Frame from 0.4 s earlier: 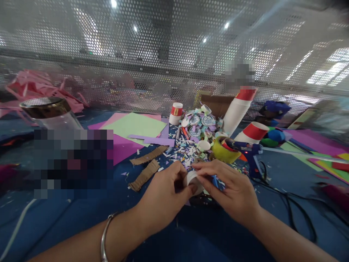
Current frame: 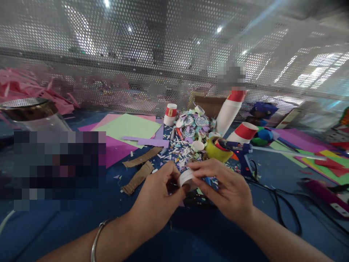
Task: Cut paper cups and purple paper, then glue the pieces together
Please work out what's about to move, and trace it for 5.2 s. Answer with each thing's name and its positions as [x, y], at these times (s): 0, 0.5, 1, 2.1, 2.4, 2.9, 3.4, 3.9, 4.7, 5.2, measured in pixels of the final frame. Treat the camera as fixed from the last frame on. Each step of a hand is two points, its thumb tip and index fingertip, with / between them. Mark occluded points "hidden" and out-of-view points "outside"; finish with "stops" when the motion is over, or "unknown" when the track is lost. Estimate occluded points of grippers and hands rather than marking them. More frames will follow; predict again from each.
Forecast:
white cut paper cup base: [188, 180] [188, 182] [188, 184] [190, 178] [189, 178] [184, 175] [183, 172] [182, 171] [184, 176] [185, 177]
left hand: [187, 183]/[180, 185] [185, 191]/[180, 192] [193, 191]/[184, 193] [191, 178]/[191, 171] [189, 175]/[188, 168] [184, 167]/[184, 169] [188, 173]/[187, 169] [182, 166]/[184, 167] [187, 170]/[186, 171] [188, 171]/[189, 176]
right hand: [197, 178]/[193, 178] [197, 185]/[196, 182] [198, 186]/[195, 184] [194, 168]/[196, 170] [194, 166]/[196, 171] [194, 176]/[192, 175] [194, 182]/[191, 174] [192, 184]/[189, 174] [196, 181]/[193, 182] [196, 183]/[195, 186]

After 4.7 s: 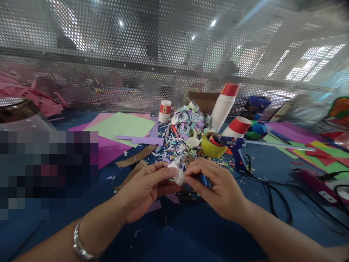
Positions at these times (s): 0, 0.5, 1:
right hand: [189, 179]/[186, 180] [189, 181]/[187, 184] [186, 183]/[180, 186]

